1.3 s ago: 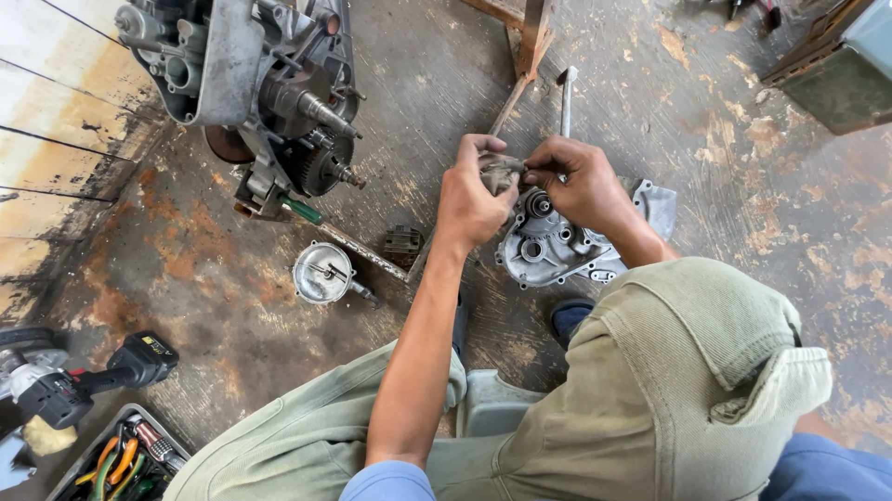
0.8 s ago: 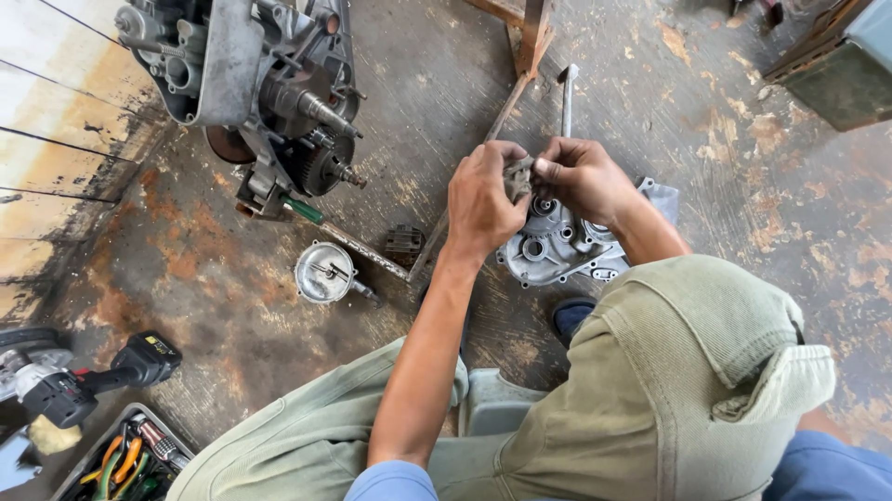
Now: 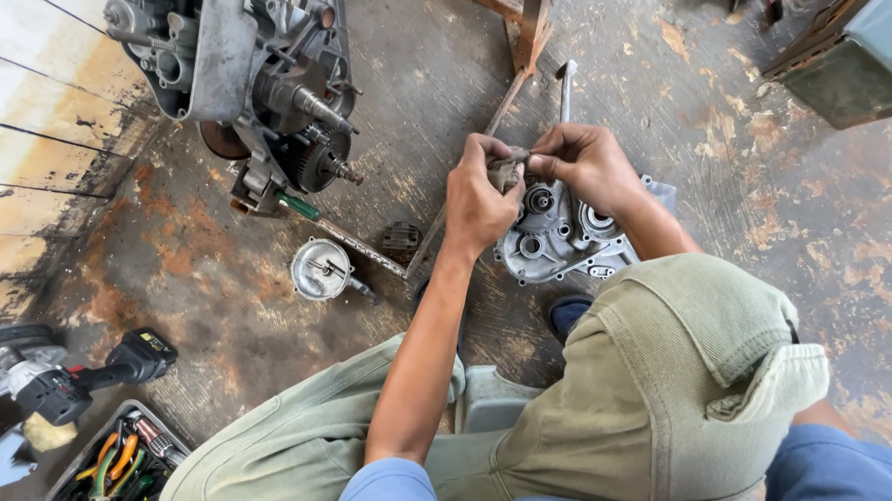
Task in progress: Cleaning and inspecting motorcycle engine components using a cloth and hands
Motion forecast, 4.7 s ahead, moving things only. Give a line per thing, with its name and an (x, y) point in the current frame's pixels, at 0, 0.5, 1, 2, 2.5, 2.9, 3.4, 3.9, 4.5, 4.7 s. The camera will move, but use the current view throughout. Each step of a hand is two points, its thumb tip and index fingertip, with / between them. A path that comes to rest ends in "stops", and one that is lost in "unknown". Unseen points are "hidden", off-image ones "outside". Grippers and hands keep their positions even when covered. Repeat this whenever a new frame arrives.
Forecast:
dirty gray-brown rag: (505, 173) (475, 157) (472, 163) (488, 176) (500, 180) (434, 186) (356, 194) (283, 200) (278, 202) (274, 199)
small metal bushing: (524, 157) (541, 141) (534, 150) (536, 165) (530, 138) (462, 115) (401, 94) (341, 136) (329, 136) (329, 135)
left hand: (520, 172)/(505, 156) (484, 158)/(475, 134) (475, 151)/(479, 137) (501, 166)/(506, 152) (513, 193)/(508, 178) (379, 203)/(393, 216) (275, 203)/(262, 198) (288, 214)/(268, 211) (271, 221)/(254, 225) (266, 221)/(250, 224)
right hand: (532, 167)/(543, 160) (556, 136)/(542, 131) (548, 149)/(534, 138) (540, 174)/(536, 157) (534, 147)/(531, 128) outside (376, 99)/(388, 92) (312, 140)/(322, 123) (308, 141)/(313, 125) (309, 143)/(315, 127)

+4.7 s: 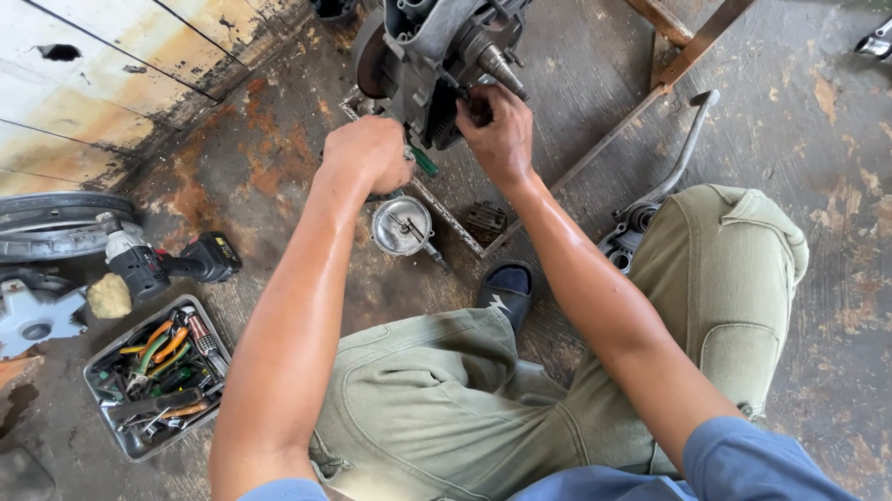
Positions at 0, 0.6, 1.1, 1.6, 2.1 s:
dirty gray-brown rag: (408, 153) (405, 148) (413, 150) (427, 168) (529, 224)
small metal bushing: (477, 107) (478, 107) (481, 107) (473, 141) (473, 141)
left hand: (394, 172)/(375, 170) (394, 165)/(378, 162) (405, 166)/(389, 155) (433, 181)/(420, 177) (531, 236)/(511, 223)
right hand: (462, 110)/(473, 95) (461, 104)/(476, 99) (463, 106)/(478, 100) (520, 137)/(531, 139) (555, 233)/(558, 235)

